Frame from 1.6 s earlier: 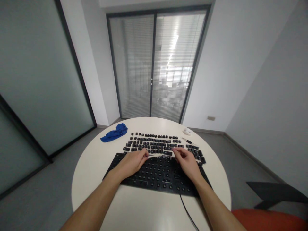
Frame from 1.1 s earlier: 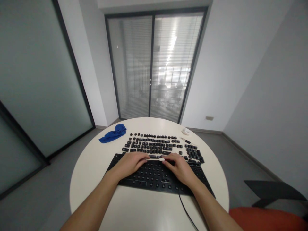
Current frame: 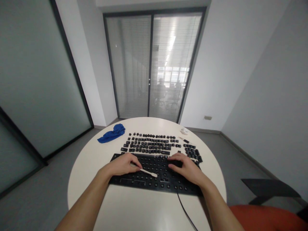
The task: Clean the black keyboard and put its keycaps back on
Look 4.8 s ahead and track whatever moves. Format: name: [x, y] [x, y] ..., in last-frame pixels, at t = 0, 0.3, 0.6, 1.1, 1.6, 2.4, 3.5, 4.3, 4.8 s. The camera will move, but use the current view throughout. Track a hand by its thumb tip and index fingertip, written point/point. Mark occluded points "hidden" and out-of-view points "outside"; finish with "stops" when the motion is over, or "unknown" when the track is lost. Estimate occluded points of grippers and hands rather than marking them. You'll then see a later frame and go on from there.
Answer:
black keyboard: [154, 174] [151, 174] [147, 175] [147, 174] [145, 174] [144, 175] stops
white toothbrush: [145, 171] [146, 173] [146, 167] [149, 170] [150, 164] [153, 163] [153, 161] [154, 163] [156, 161]
left hand: [140, 169]/[142, 171] [139, 170]/[143, 171] [141, 166]/[144, 167] [144, 168]/[147, 170] [146, 163]/[149, 165] [149, 164]/[152, 164] [149, 162]/[152, 163] [150, 163]/[152, 164] [151, 163]/[155, 162]
right hand: [169, 165]/[167, 161] [165, 180]/[161, 168] [167, 179]/[160, 164] [173, 171]/[167, 168] [172, 166]/[166, 166] [175, 166]/[171, 170] [175, 166]/[171, 170] [175, 162]/[169, 164] [176, 157]/[171, 162]

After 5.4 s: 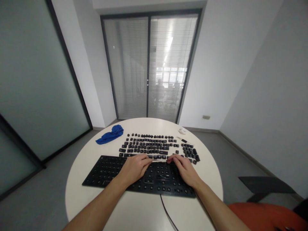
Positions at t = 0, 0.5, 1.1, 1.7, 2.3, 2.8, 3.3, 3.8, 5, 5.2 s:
white toothbrush: [154, 161] [155, 164] [154, 165] [153, 169] [148, 170] [148, 173] [153, 179] [154, 180] [158, 174] [159, 172]
left hand: [149, 163]/[152, 163] [149, 165]/[152, 165] [149, 166]/[152, 166] [148, 168]/[152, 169] [143, 168]/[146, 169] [142, 170]/[145, 172] [146, 176]/[150, 177] [148, 177]/[151, 178] [154, 173]/[156, 174] [154, 172]/[156, 172]
right hand: [173, 157]/[169, 162] [173, 157]/[169, 163] [174, 157]/[169, 163] [172, 160]/[168, 163] [172, 165]/[168, 162] [171, 164]/[169, 162] [172, 164]/[169, 162] [171, 164]/[168, 163] [174, 162]/[169, 163] [174, 163]/[168, 163]

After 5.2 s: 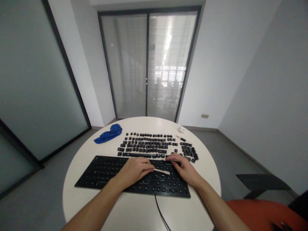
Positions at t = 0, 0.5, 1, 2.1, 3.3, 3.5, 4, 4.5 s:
black keyboard: [134, 175] [133, 175] [130, 176] [128, 176] stops
white toothbrush: [157, 170] [155, 161] [155, 161] [158, 179] [156, 160] [156, 163] [162, 181] [163, 185]
left hand: [152, 170]/[155, 170] [149, 164]/[153, 163] [148, 163]/[151, 163] [151, 176]/[156, 177] [149, 163]/[153, 162] [151, 165]/[156, 165] [155, 179]/[160, 181] [154, 182]/[159, 183]

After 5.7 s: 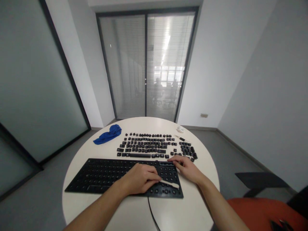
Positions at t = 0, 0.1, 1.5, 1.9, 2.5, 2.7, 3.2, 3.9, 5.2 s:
white toothbrush: [165, 182] [166, 185] [169, 192] [168, 190] [163, 182] [154, 168] [147, 169] [131, 179] [156, 156]
left hand: [157, 181]/[162, 182] [158, 183]/[162, 185] [161, 190]/[164, 192] [161, 187]/[165, 188] [156, 179]/[159, 180] [149, 168]/[152, 169] [141, 168]/[145, 170] [124, 179]/[127, 180] [150, 159]/[154, 158]

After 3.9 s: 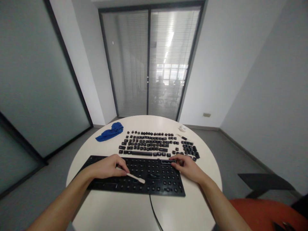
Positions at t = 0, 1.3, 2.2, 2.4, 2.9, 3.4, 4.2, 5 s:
black keyboard: [128, 175] [128, 175] [128, 175] [128, 175] [128, 175] [133, 171] [139, 172] [153, 172]
white toothbrush: [132, 176] [158, 155] [175, 141] [185, 132] [189, 138] stops
left hand: [126, 176]/[128, 177] [152, 157]/[156, 156] [147, 156]/[149, 153] [144, 156]/[147, 155] [148, 176]/[151, 166] [151, 183]/[158, 167] [148, 170]/[154, 162] [149, 173]/[154, 165]
right hand: [172, 164]/[169, 161] [169, 161]/[167, 159] [174, 132]/[169, 136] [183, 130]/[180, 131] [188, 138]/[186, 137] [187, 136]/[186, 136] [165, 171]/[158, 161] [188, 138]/[188, 139]

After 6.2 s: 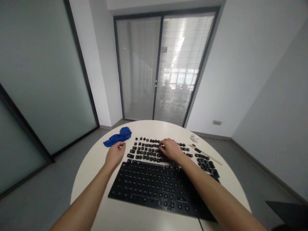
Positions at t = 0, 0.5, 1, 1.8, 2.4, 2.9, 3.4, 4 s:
black keyboard: [165, 186] [165, 186] [165, 186] [165, 186] [169, 188] [177, 193] stops
small black keycap: [136, 139] [136, 139] [136, 138] [136, 147] [134, 150] [132, 155] [125, 163] [126, 165]
left hand: [125, 146]/[126, 146] [128, 147]/[129, 149] [127, 147]/[129, 149] [135, 150]/[136, 146] [135, 152]/[135, 149] [133, 157]/[134, 155] [125, 165]/[128, 163] [127, 167]/[128, 165]
right hand: [161, 147]/[160, 146] [140, 140]/[139, 138] [135, 140]/[135, 136] [137, 148]/[135, 146] [149, 211]/[144, 172] [155, 216]/[149, 175] stops

